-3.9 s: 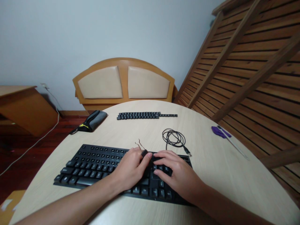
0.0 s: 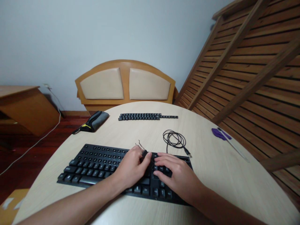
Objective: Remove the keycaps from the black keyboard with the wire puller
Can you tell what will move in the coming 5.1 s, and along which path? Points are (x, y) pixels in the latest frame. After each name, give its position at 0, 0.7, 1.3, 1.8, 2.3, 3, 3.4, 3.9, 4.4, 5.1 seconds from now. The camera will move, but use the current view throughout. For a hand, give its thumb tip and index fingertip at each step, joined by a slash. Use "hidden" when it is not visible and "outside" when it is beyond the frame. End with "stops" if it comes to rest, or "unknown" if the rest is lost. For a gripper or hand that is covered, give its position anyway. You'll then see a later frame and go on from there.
wire keycap puller: (144, 153) (144, 150) (142, 148) (143, 148) (143, 149) (143, 148) (143, 149) (143, 150) (145, 154) (149, 158)
black keycap: hidden (152, 163) (161, 153) (166, 123) (162, 119) stops
left hand: (151, 152)/(146, 165) (151, 149)/(149, 165) (149, 147)/(149, 159) (150, 147)/(149, 159) (150, 147)/(150, 159) (150, 148)/(150, 159) (150, 148)/(150, 159) (149, 149)/(149, 161) (150, 153)/(152, 158) (156, 159)/(156, 164)
right hand: (157, 172)/(153, 166) (157, 169)/(154, 165) (163, 155)/(161, 152) (167, 124)/(167, 123) (164, 120)/(163, 119) (163, 120)/(162, 118) (164, 124)/(163, 120) (166, 169)/(161, 162) (163, 173)/(161, 167) (161, 173)/(158, 168)

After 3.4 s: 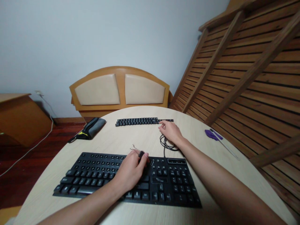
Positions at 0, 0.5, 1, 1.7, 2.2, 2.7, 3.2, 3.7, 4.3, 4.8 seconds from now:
wire keycap puller: (141, 154) (141, 155) (143, 158) (147, 162) (146, 161) (145, 158) (141, 155) (143, 156) stops
black keycap: hidden hidden hidden hidden hidden hidden (157, 167) (166, 151) (168, 144) (166, 126)
left hand: (148, 152)/(148, 164) (147, 154)/(148, 166) (148, 157)/(151, 162) (153, 164)/(154, 168) (151, 161)/(148, 171) (151, 158)/(149, 172) (149, 154)/(148, 169) (150, 155)/(149, 169) stops
right hand: (160, 128)/(159, 124) (164, 172)/(159, 166) (162, 177)/(159, 170) (160, 177)/(157, 172) (159, 176)/(154, 170) (159, 174)/(156, 172) (160, 169)/(157, 165) (167, 153)/(166, 149) (168, 146)/(166, 143) (166, 127)/(164, 126)

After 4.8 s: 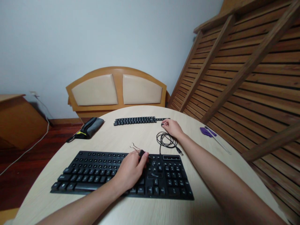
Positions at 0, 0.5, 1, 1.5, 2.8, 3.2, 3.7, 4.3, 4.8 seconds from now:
wire keycap puller: (142, 153) (142, 153) (142, 153) (141, 153) (143, 158) (138, 154) (144, 160) (145, 159) (145, 157)
left hand: (148, 152)/(146, 164) (148, 152)/(146, 164) (148, 152)/(147, 164) (148, 152)/(146, 164) (147, 157)/(149, 158) (145, 151)/(145, 154) (151, 160)/(151, 163) (151, 159)/(147, 171) (150, 157)/(143, 173)
right hand: (163, 126)/(162, 124) (161, 123)/(160, 122) (160, 122)/(158, 120) (160, 123)/(158, 119) (157, 179)/(152, 162) (158, 178)/(153, 164) (158, 174)/(153, 168) (157, 173)/(152, 167) (157, 171)/(155, 169)

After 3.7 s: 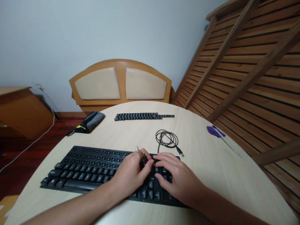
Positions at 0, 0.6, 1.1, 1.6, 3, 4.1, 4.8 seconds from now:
wire keycap puller: (144, 159) (145, 158) (145, 155) (141, 153) stops
black keycap: hidden hidden hidden (162, 155) (171, 131) (164, 118) (164, 118)
left hand: (151, 160)/(151, 163) (152, 159)/(147, 170) (151, 156)/(143, 173) (149, 152)/(140, 170) (150, 153)/(147, 165) stops
right hand: (159, 174)/(153, 168) (158, 173)/(153, 166) (158, 172)/(155, 169) (165, 156)/(162, 153) (171, 131)/(170, 129) (166, 119)/(164, 118) (167, 122)/(166, 116)

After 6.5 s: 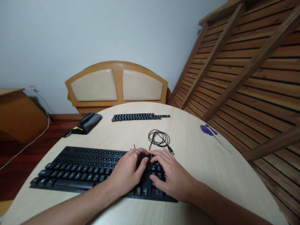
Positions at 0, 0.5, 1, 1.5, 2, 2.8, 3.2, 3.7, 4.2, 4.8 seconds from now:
black keycap: hidden hidden hidden hidden hidden (153, 164) (161, 148) (172, 137) (168, 124) (163, 118)
left hand: (146, 157)/(149, 156) (147, 155)/(147, 163) (147, 156)/(145, 167) (148, 155)/(152, 160) (146, 152)/(145, 168) (146, 150)/(147, 166) (146, 151)/(149, 158) stops
right hand: (154, 176)/(151, 166) (156, 171)/(151, 166) (155, 170)/(150, 165) (155, 170)/(151, 166) (155, 168)/(152, 166) (157, 165)/(153, 162) (165, 148)/(162, 147) (173, 137)/(171, 137) (169, 125)/(168, 123) (164, 120)/(164, 119)

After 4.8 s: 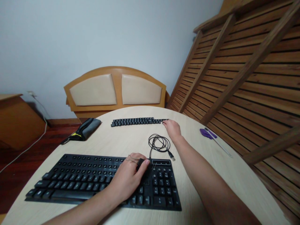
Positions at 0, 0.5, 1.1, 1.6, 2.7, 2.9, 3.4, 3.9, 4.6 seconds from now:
wire keycap puller: (140, 162) (140, 163) (140, 162) (140, 162) (144, 163) (146, 165) (147, 162) (147, 165) (147, 162)
left hand: (148, 160)/(149, 164) (148, 160)/(149, 164) (148, 159)/(149, 165) (148, 159)/(149, 165) (151, 159)/(151, 167) (152, 162)/(153, 170) (154, 159)/(153, 170) stops
right hand: (163, 125)/(163, 123) (163, 123)/(162, 121) (164, 124)/(163, 118) (163, 150)/(160, 149) (161, 199)/(160, 174) (160, 199)/(160, 175) (162, 179)/(160, 175) (161, 178)/(157, 171) (162, 176)/(157, 175)

